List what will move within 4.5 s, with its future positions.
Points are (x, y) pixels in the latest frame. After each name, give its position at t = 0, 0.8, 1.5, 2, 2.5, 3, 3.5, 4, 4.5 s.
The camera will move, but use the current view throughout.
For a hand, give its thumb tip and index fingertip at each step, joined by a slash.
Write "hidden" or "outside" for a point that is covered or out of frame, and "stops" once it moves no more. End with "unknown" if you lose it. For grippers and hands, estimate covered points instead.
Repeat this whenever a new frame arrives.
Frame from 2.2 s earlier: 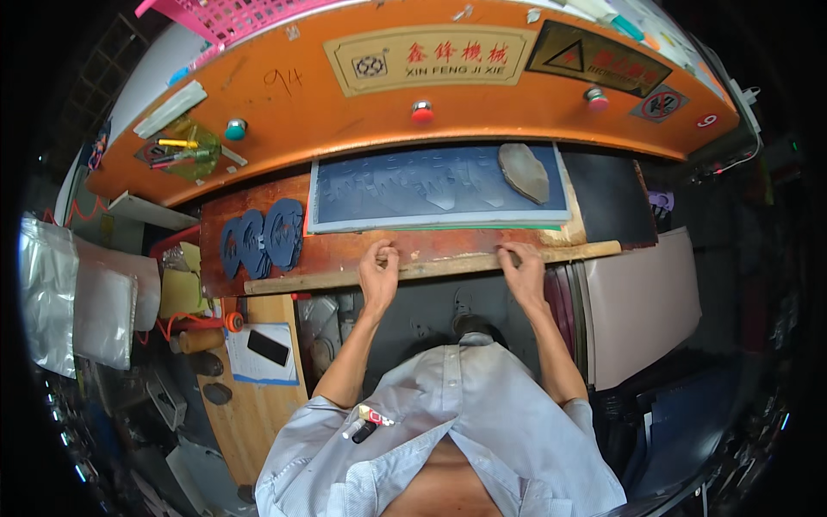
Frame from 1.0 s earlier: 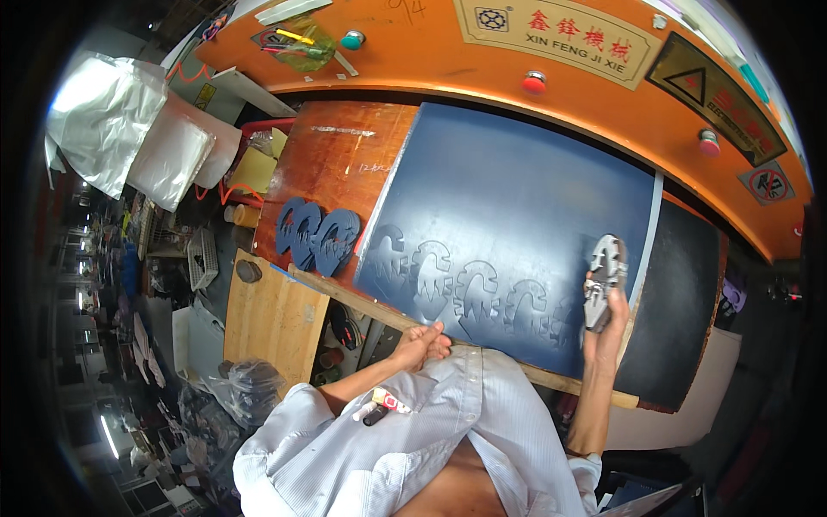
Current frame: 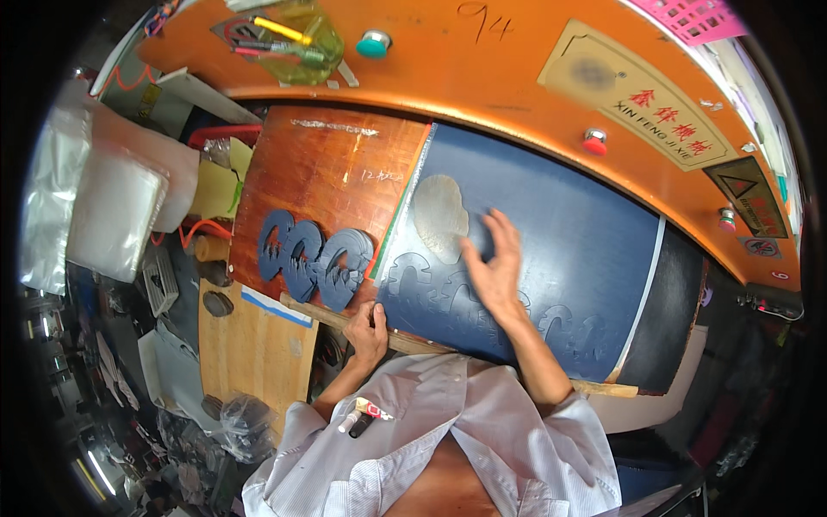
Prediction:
oval metal cutting die: (439, 217) hidden hidden (445, 187) (501, 224) (520, 173) stops
large blue sheet: (523, 246) (551, 199) (547, 190) (534, 242) (526, 237) (540, 225) (551, 188) (548, 178) (540, 222)
sliding wooden cutting board: (485, 243) (514, 200) (509, 187) (493, 236) (488, 236) (507, 221) (545, 197) (538, 191) (519, 227)
left hand: (378, 305)/(376, 307) (415, 167)/(412, 173) (418, 176)/(418, 179) (380, 284)/(380, 287) (368, 315)/(370, 317) (390, 239)/(389, 241) (412, 150)/(409, 155) (417, 144)/(412, 148) (395, 228)/(391, 229)
right hand: (465, 243)/(484, 219) (677, 260)/(676, 262) (648, 268)/(640, 280) (426, 226)/(455, 185) (480, 264)/(510, 226) (610, 204)/(614, 202) (666, 239)/(662, 240) (640, 250)/(642, 252) (611, 267)/(625, 263)

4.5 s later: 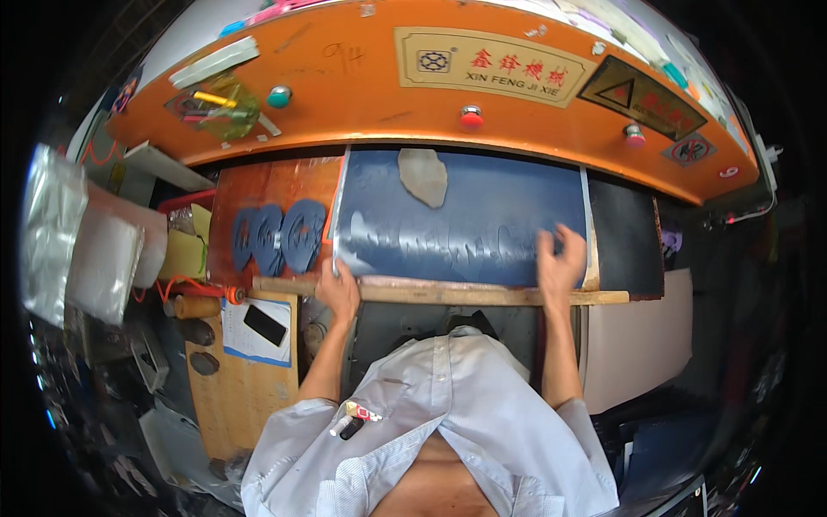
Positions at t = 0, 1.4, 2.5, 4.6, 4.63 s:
large blue sheet: (463, 217) (469, 224) (468, 222) (481, 202) (480, 200)
sliding wooden cutting board: (442, 226) (457, 233) (455, 234) (496, 219) (493, 217)
left hand: (339, 260)/(338, 262) (342, 247)/(339, 247) (337, 242)/(336, 244) (338, 203)/(335, 206) (338, 202)/(336, 206)
right hand: (544, 236)/(557, 229) (617, 172)/(620, 174) (584, 261)/(584, 268) (583, 228)/(581, 235) (584, 227)/(580, 235)

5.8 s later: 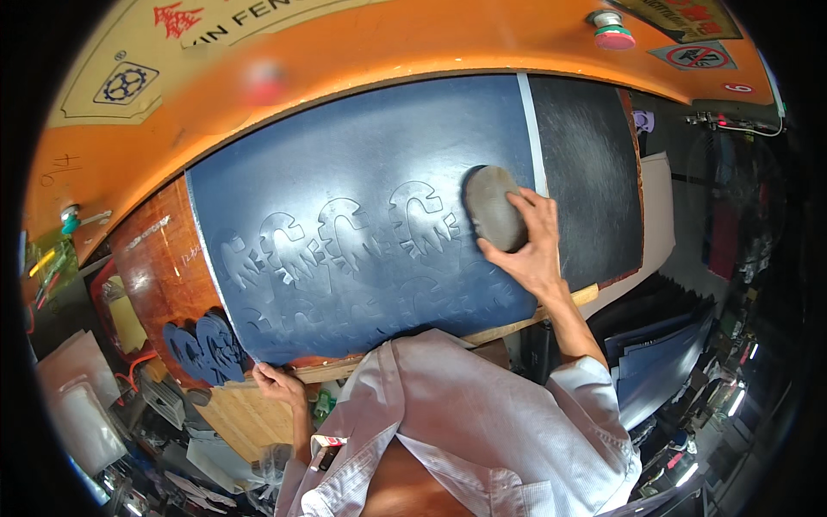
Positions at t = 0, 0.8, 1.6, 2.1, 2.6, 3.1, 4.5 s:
oval metal cutting die: (495, 208) hidden hidden (504, 173) (580, 234) (601, 280) (601, 280)
large blue sheet: (368, 213) (360, 164) (360, 155) (369, 232) (397, 234) (420, 240) (413, 235)
sliding wooden cutting board: (381, 226) (385, 191) (357, 175) (371, 256) (441, 242) stops
left hand: (261, 363)/(269, 360) (216, 256)/(221, 250) (213, 230)/(216, 221) (284, 330)/(262, 319) (422, 283)/(416, 254) (459, 306)/(471, 292) (398, 279)/(393, 298)
right hand: (488, 239)/(512, 192) (579, 121)/(582, 121) (526, 145)/(528, 145) (515, 224)/(545, 206) (567, 248)/(579, 225) (519, 312)/(516, 316) (457, 329)/(433, 328)

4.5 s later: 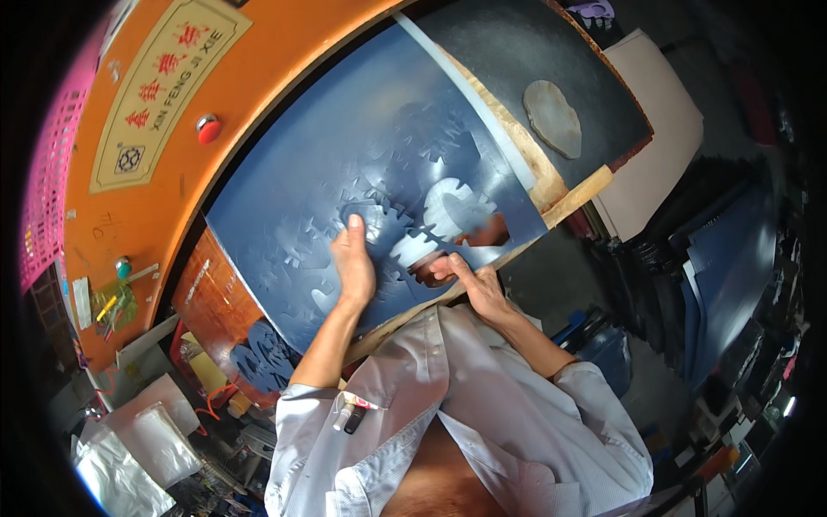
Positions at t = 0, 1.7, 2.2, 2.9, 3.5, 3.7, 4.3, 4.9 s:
bunch of blue cut-out pieces: (375, 225) (392, 235) (393, 226) (399, 224) (391, 216) (376, 192) (372, 196) (403, 214)
left hand: (361, 220)/(377, 245) (398, 244)/(399, 231) (391, 242)/(402, 229) (411, 239)/(401, 231) (388, 199)/(388, 220) (371, 175)/(374, 205) (369, 183)/(377, 209) (393, 216)/(406, 227)
right hand: (451, 254)/(436, 264) (424, 249)/(427, 256) (402, 254)/(415, 247) (411, 239)/(416, 241) (407, 241)/(412, 253) (410, 241)/(409, 252) (423, 278)/(423, 276) (421, 231)/(434, 214)

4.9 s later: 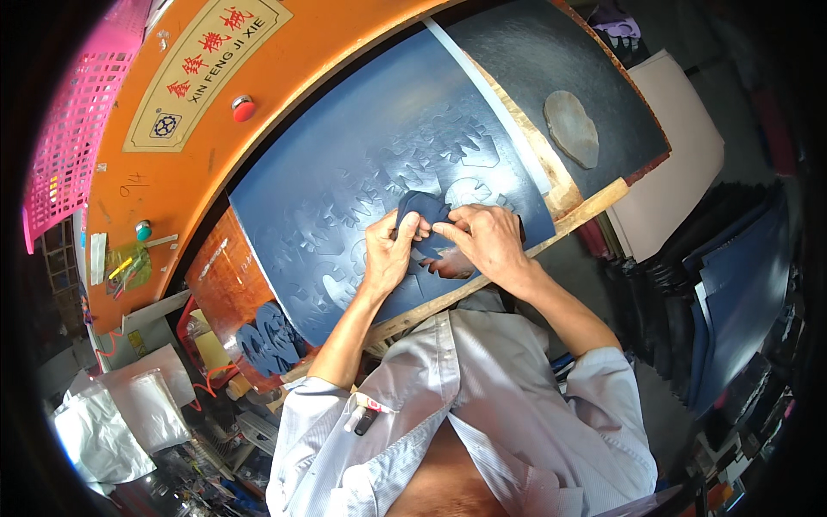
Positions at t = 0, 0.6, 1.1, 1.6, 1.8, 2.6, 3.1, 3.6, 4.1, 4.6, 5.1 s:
large blue sheet: (388, 181) (388, 181) (388, 181) (388, 181) (388, 181) (387, 180) (388, 184) (374, 193) (365, 202) (357, 208) (360, 206)
bunch of blue cut-out pieces: (424, 212) (426, 224) (435, 238) (415, 220) (415, 220) (409, 207) (264, 184) (376, 276) (403, 279) (239, 239) (368, 300)
left hand: (414, 212)/(425, 225) (438, 229)/(431, 235) (439, 244)/(436, 239) (418, 219)/(426, 240) (416, 216)/(426, 240) (407, 192)/(417, 215) (278, 182)/(286, 185) (383, 278)/(381, 261) (406, 297)/(401, 264) (263, 239)/(263, 231) (368, 314)/(366, 282)
right hand: (440, 230)/(454, 215) (441, 232)/(461, 242) (439, 253)/(455, 268) (450, 224)/(454, 207) (437, 228)/(446, 219) (437, 229)/(442, 227) (449, 248)/(449, 241) (428, 283)/(434, 273) (417, 283)/(420, 282) (413, 298)/(419, 290) (383, 302)/(388, 308)

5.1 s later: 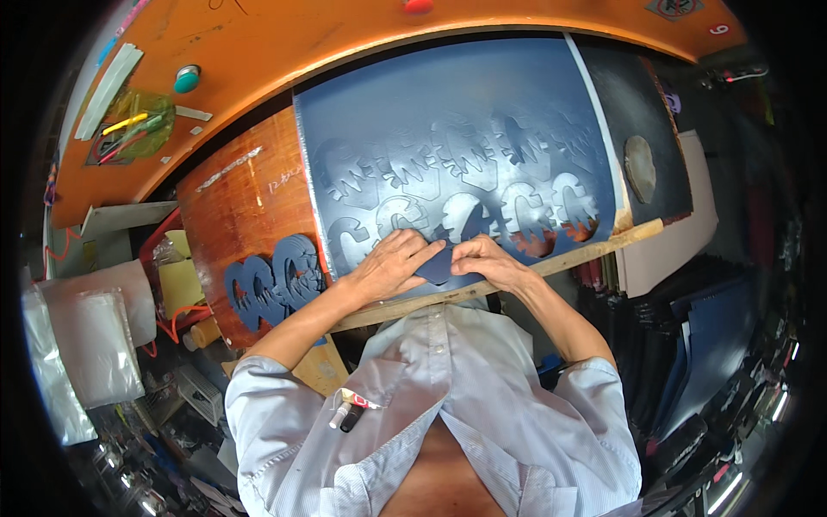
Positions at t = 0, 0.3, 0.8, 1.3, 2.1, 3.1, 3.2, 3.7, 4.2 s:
large blue sheet: (452, 162) (457, 158) (460, 155) (457, 154) (457, 154) (449, 158) (451, 158) (455, 164) (464, 182)
bunch of blue cut-out pieces: (433, 261) (390, 202) (393, 199) (407, 207) (420, 205) (322, 173) (362, 243) (368, 270) (282, 165)
left hand: (424, 277)/(442, 240) (381, 187)/(391, 211) (380, 174)/(390, 196) (403, 198)/(412, 217) (421, 200)/(419, 217) (336, 207)/(343, 186) (357, 249)/(372, 228) (367, 291)/(378, 253) (253, 144)/(275, 165)
right hand: (449, 267)/(450, 275) (441, 267)/(443, 272) (442, 269)/(449, 262) (415, 238)/(426, 224) (429, 226)/(443, 227) (411, 274)/(419, 268) (399, 284)/(406, 278) (389, 286)/(391, 282) (391, 323)/(392, 320)

